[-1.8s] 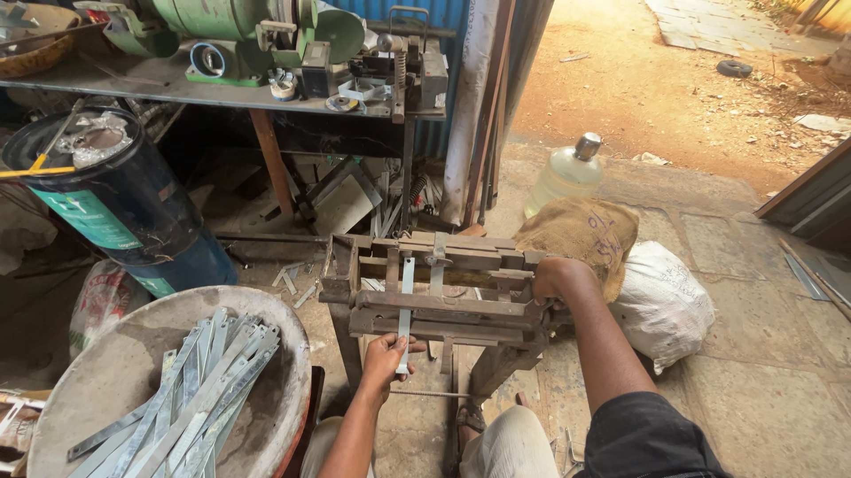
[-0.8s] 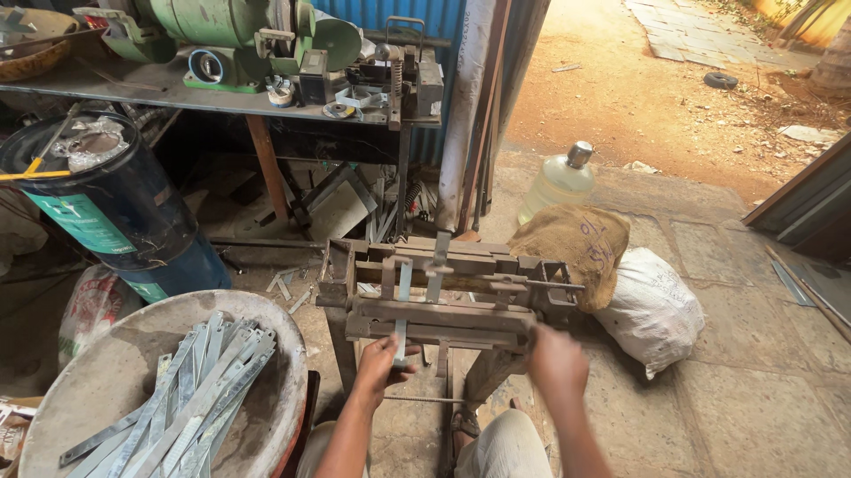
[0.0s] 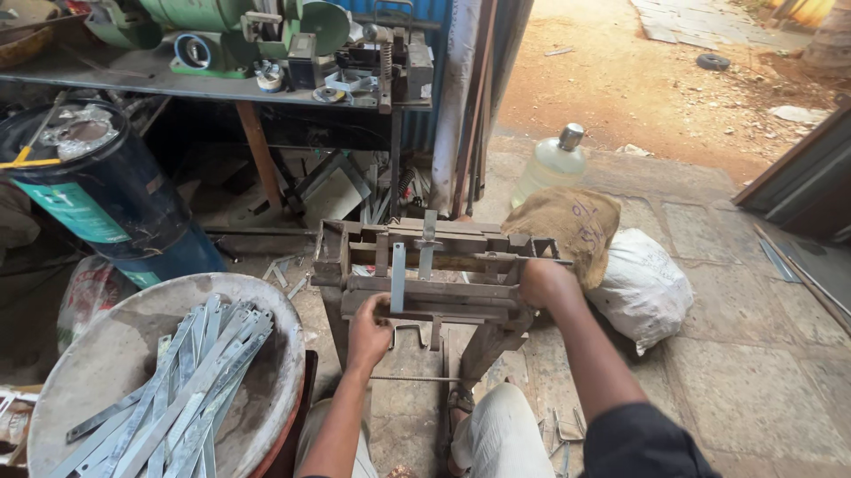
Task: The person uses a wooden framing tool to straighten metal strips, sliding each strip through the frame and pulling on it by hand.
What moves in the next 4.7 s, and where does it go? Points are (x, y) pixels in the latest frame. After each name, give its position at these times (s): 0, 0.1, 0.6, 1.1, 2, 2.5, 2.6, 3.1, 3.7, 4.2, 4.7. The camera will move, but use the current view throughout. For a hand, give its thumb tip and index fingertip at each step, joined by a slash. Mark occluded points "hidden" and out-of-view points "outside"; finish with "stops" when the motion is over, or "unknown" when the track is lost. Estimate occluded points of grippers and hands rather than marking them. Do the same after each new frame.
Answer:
galvanized metal strip: (398, 281) (397, 278) (442, 383) hidden hidden hidden hidden hidden hidden hidden hidden
galvanized metal strip: hidden hidden hidden hidden hidden hidden hidden hidden (211, 439) (221, 454) (299, 373)
left hand: (392, 319)/(389, 297) (401, 313)/(394, 293) (425, 408)/(438, 395) (594, 458)/(587, 455) (191, 449)/(160, 447) (181, 446)/(174, 447) (179, 448)/(174, 446) (176, 436)/(172, 436) outside outside (304, 396)/(316, 395)
right hand: (526, 299)/(534, 291) (526, 286)/(532, 285) (523, 279)/(531, 279) (522, 278)/(533, 280) (524, 277)/(533, 279) (523, 280)/(533, 283) (525, 280)/(532, 284) (522, 280)/(536, 282) (526, 276)/(536, 279) (523, 276)/(533, 283) (518, 277)/(528, 278)

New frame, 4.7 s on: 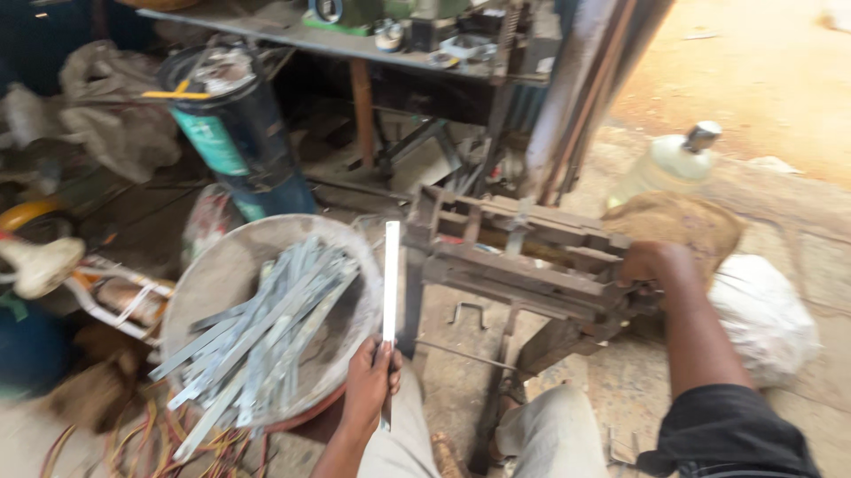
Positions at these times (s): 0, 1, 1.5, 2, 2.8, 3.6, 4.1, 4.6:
galvanized metal strip: (388, 323) (466, 319) (469, 290) (474, 290) (475, 292) (471, 315) (479, 285) (438, 323)
left hand: (389, 344)/(399, 346) (457, 359)/(462, 366) (471, 297)/(480, 305) (474, 291)/(485, 300) (476, 291)/(487, 300) (446, 298)/(449, 299) (489, 289)/(486, 275) (449, 346)/(450, 346)
right hand: (623, 283)/(635, 287) (630, 283)/(638, 286) (629, 282)/(639, 286) (629, 283)/(639, 287) (631, 284)/(639, 287) (606, 357)/(622, 323) (628, 286)/(636, 294) (629, 285)/(637, 291)

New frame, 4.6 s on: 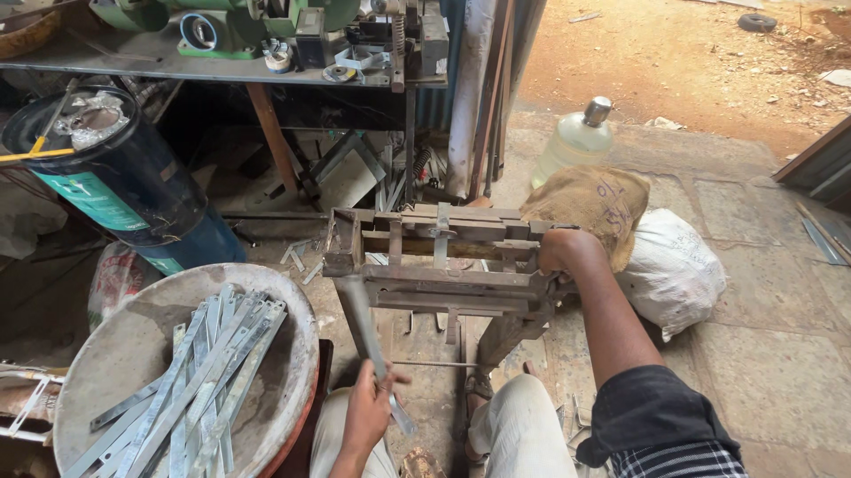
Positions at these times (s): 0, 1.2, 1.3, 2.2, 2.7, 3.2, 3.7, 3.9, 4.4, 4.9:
galvanized metal strip: (374, 351) (409, 290) (410, 289) (409, 289) (408, 304) (412, 271) (456, 384) (536, 449) hidden hidden
left hand: (389, 372)/(390, 371) (411, 306)/(423, 314) (411, 307)/(423, 315) (410, 308)/(420, 311) (383, 309)/(393, 316) (400, 312)/(403, 286) (439, 412)/(450, 403) (509, 451)/(522, 453) outside/(592, 454) (225, 402)/(205, 395)
right hand: (545, 271)/(554, 275) (545, 269)/(554, 272) (546, 269)/(554, 272) (544, 269)/(554, 274) (536, 342)/(542, 307) (548, 278)/(554, 279) (544, 273)/(556, 275) (545, 272)/(556, 273) (537, 274)/(549, 276) (545, 271)/(556, 273)

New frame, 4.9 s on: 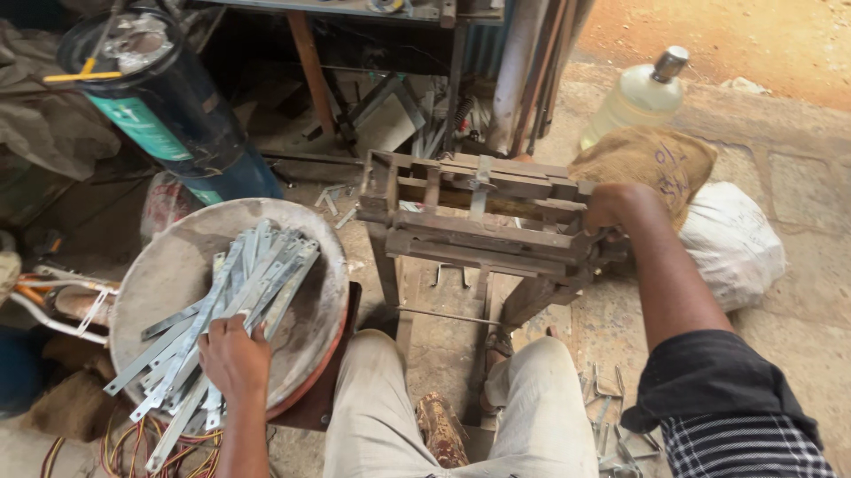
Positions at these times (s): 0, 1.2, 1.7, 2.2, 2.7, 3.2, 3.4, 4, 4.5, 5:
galvanized metal strip: hidden hidden (251, 333) (385, 312) (413, 328) (424, 328) (427, 324) (431, 311) (438, 283) (443, 261)
left hand: (264, 327)/(246, 318) (231, 365)/(206, 359) (233, 371)/(248, 360) (386, 316)/(393, 314) (397, 303)/(420, 324) (429, 311)/(441, 319) (425, 306)/(441, 317) (436, 302)/(441, 313) (438, 277)/(447, 289) (443, 258)/(453, 265)

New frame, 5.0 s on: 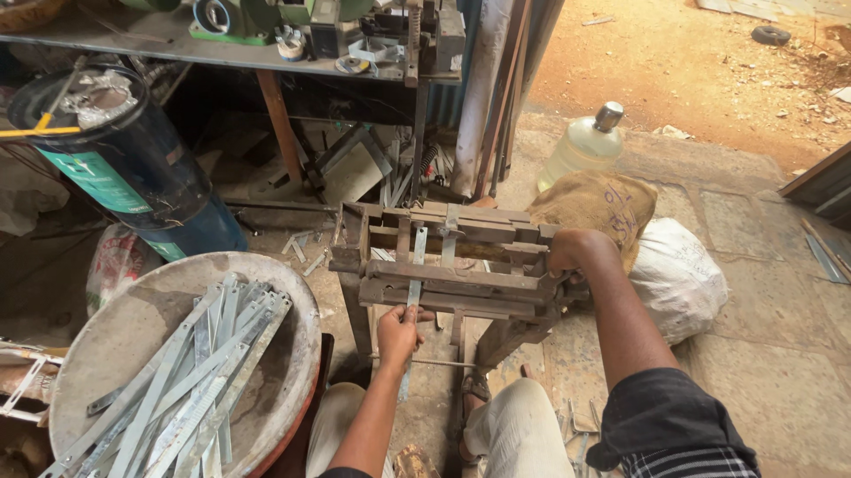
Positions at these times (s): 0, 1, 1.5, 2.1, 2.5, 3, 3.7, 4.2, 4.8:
galvanized metal strip: (412, 308) (410, 308) (412, 332) (407, 302) (400, 355) (409, 330) (415, 291) (414, 287) (419, 279)
left hand: (412, 305)/(422, 312) (412, 306)/(422, 310) (379, 312)/(384, 312) (413, 316)/(408, 317) (402, 375)/(409, 376) (408, 339)/(418, 345) (412, 309)/(423, 310) (411, 307)/(422, 310) (390, 321)/(397, 299)
right hand: (557, 274)/(564, 276) (555, 284)/(563, 282) (544, 350)/(554, 309) (556, 276)/(563, 279) (558, 274)/(565, 279) (560, 275)/(566, 279) (559, 274)/(563, 278) (551, 289)/(561, 283) (557, 323)/(556, 305)

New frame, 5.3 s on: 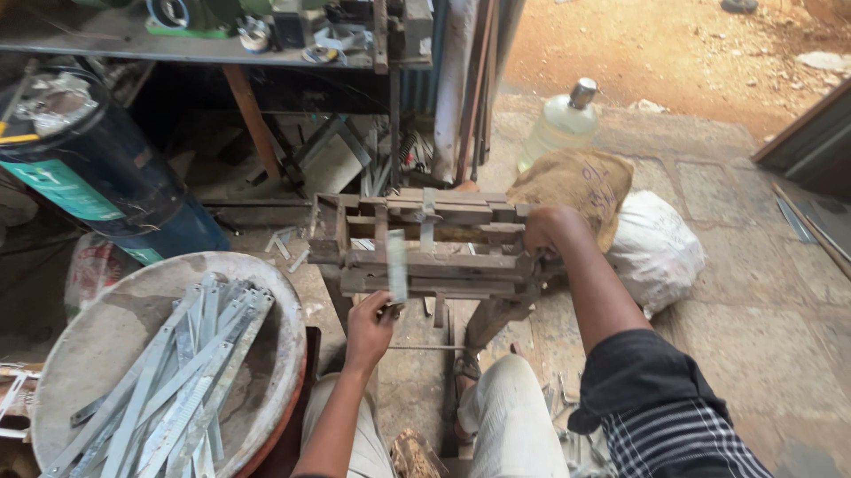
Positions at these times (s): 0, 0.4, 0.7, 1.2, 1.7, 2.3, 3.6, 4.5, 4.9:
galvanized metal strip: (398, 275) (454, 369) hidden hidden hidden hidden hidden hidden hidden
galvanized metal strip: hidden hidden hidden hidden hidden (219, 378) (390, 360) (395, 293) (397, 293)
left hand: (398, 306)/(397, 296) (456, 407)/(470, 401) (565, 422)/(573, 424) (415, 405)/(420, 394) (186, 423)/(173, 422) (210, 427)/(198, 424) (389, 356)/(400, 348) (394, 290)/(405, 302) (397, 290)/(406, 298)

